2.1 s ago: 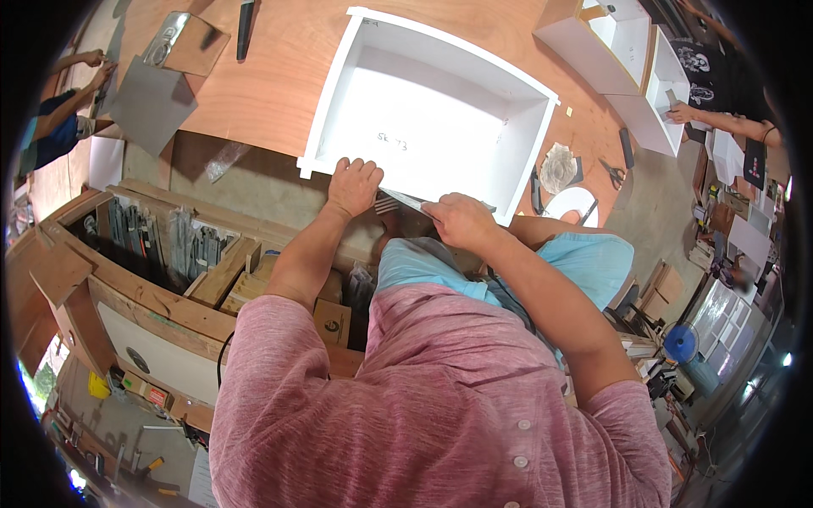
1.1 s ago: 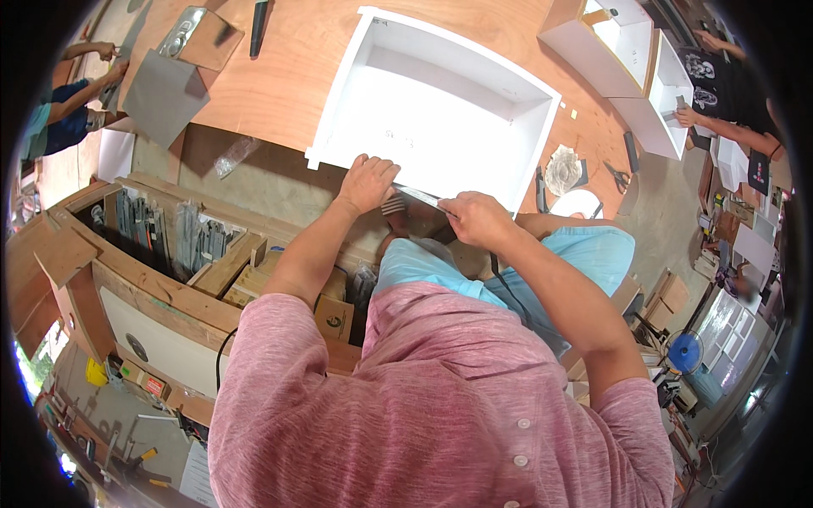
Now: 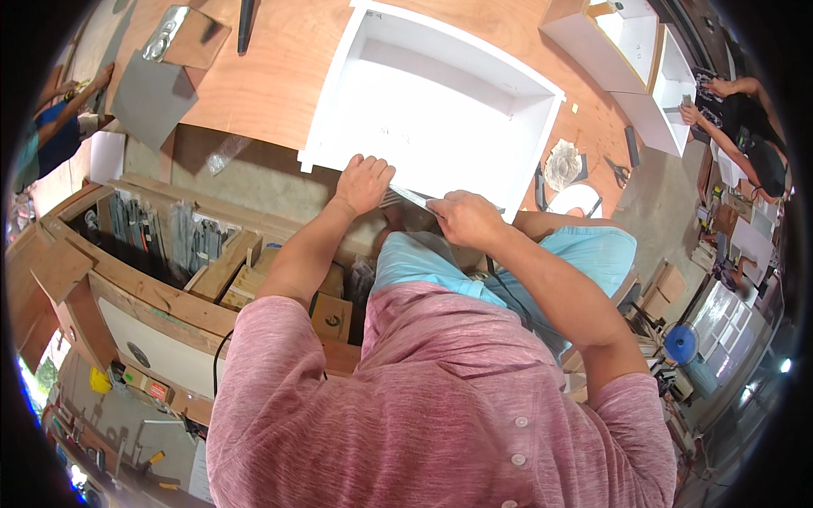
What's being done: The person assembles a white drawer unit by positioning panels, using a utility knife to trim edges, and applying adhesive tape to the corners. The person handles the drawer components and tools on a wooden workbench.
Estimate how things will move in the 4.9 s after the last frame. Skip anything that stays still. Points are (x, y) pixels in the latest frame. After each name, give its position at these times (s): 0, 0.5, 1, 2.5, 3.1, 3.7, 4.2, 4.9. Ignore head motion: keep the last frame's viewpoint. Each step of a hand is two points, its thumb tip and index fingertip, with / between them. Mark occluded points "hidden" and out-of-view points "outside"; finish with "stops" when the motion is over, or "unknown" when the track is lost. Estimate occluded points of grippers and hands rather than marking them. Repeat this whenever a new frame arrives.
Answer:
long flat metal blade: (426, 202) (424, 199) (424, 203) (422, 201) (418, 195) (446, 218) (426, 202) (423, 202)
right hand: (441, 216)/(435, 211) (440, 210)/(437, 207) (440, 218)/(435, 213) (433, 214)/(427, 207) (430, 206)/(423, 199) (469, 239)/(464, 225) (440, 215)/(442, 212) (432, 215)/(430, 209)

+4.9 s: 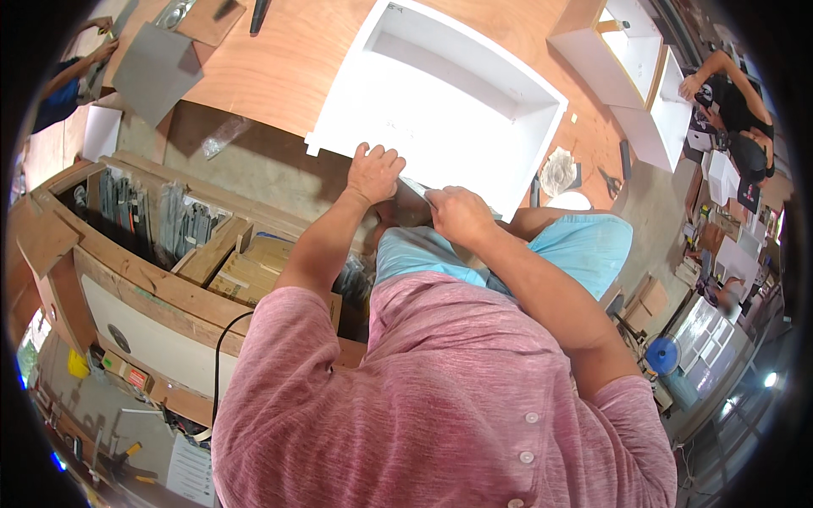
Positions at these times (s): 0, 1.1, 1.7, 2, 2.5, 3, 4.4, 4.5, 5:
long flat metal blade: (427, 194) (427, 189) (440, 198) (439, 199) (442, 199) (437, 196) (449, 199) (448, 198) (441, 196)
right hand: (435, 207)/(433, 201) (440, 202)/(433, 193) (456, 216)/(452, 206) (454, 218)/(451, 208) (459, 214)/(455, 207) (454, 209)/(446, 201) (466, 214)/(461, 208) (467, 214)/(461, 208) (456, 211)/(449, 202)

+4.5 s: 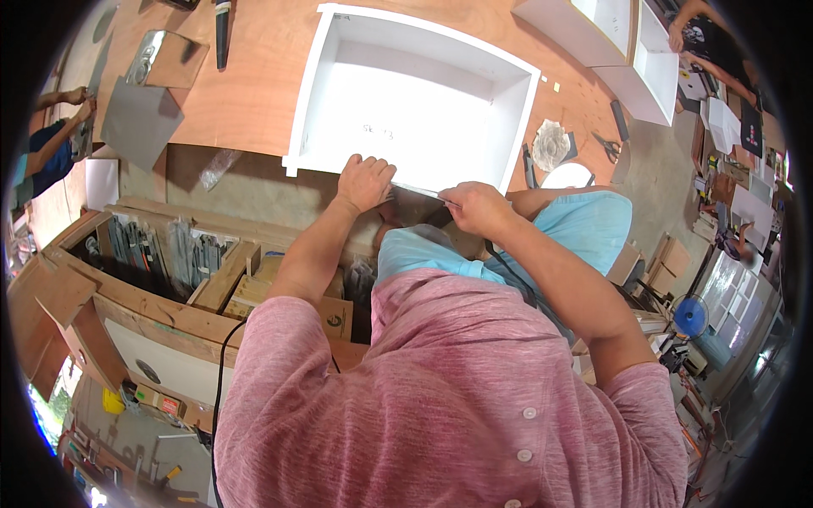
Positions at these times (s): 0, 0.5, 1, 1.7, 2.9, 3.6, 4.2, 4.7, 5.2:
long flat metal blade: (431, 193) (425, 192) (438, 191) (437, 189) (451, 199) (443, 195) stops
right hand: (451, 206)/(445, 200) (442, 204)/(434, 196) (458, 204)/(451, 193) (463, 196)/(456, 186) (478, 218)/(475, 211) (453, 210)/(454, 196) (453, 213)/(449, 191) (454, 214)/(452, 195) (456, 212)/(457, 202)

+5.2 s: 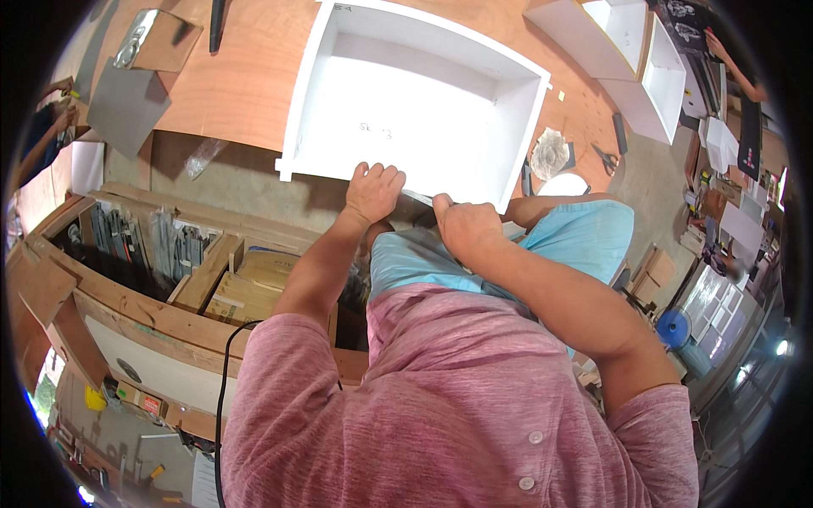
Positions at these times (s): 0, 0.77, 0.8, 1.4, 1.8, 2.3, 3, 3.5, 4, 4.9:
long flat metal blade: (440, 203) (438, 198) (438, 200) (448, 205) (446, 204) (452, 205) (455, 204) (458, 206) stops
left hand: (395, 185)/(398, 179) (391, 183)/(395, 177) (392, 185)/(395, 177) (399, 191)/(407, 174) (399, 190)/(406, 179) (399, 188)/(404, 181) (407, 195)/(418, 176) (415, 191)/(418, 178) (409, 192)/(417, 180) (409, 190)/(415, 182)
right hand: (453, 222)/(455, 212) (457, 215)/(459, 210) (456, 214)/(459, 210) (467, 223)/(470, 217) (464, 225)/(465, 216) (474, 221)/(474, 213) (474, 220)/(477, 214) (476, 218)/(481, 212) (472, 229)/(472, 216) (485, 218)/(482, 211)

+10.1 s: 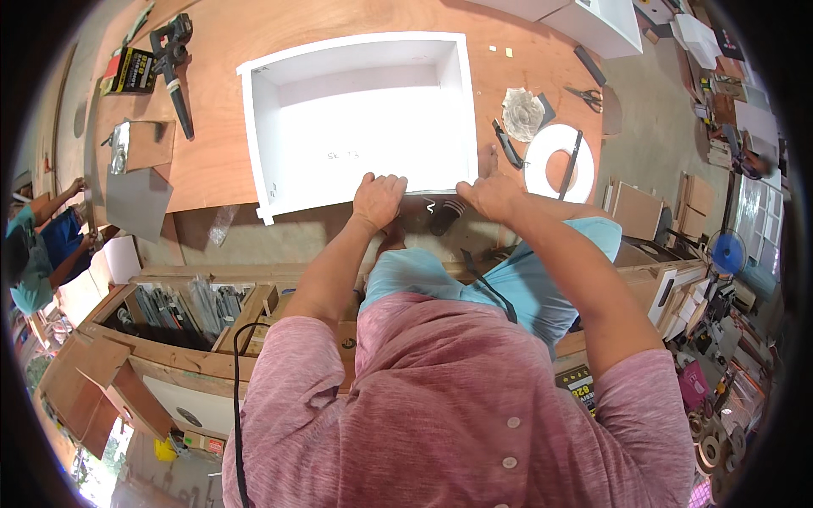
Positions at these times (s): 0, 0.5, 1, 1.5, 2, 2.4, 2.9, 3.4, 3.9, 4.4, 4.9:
long flat metal blade: (453, 192) (465, 194) (466, 192) (463, 196) (465, 192) (465, 193) (468, 192) (478, 203) (496, 241) (478, 213) (480, 188)
left hand: (398, 202)/(401, 183) (415, 195)/(417, 180) (411, 196)/(413, 188) (411, 199)/(414, 189) (410, 200)/(413, 190) (407, 203)/(413, 188) (408, 196)/(414, 183) (412, 203)/(426, 177) (430, 183)/(425, 181) (412, 194)/(413, 177) (430, 191)/(423, 179)
right hand: (474, 198)/(472, 193) (482, 201)/(484, 199) (484, 199)/(486, 197) (481, 203)/(482, 200) (488, 196)/(487, 192) (489, 195)/(485, 192) (487, 195)/(488, 193) (512, 219)/(508, 211) (539, 257)/(539, 253) (513, 225)/(513, 221) (492, 190)/(492, 188)

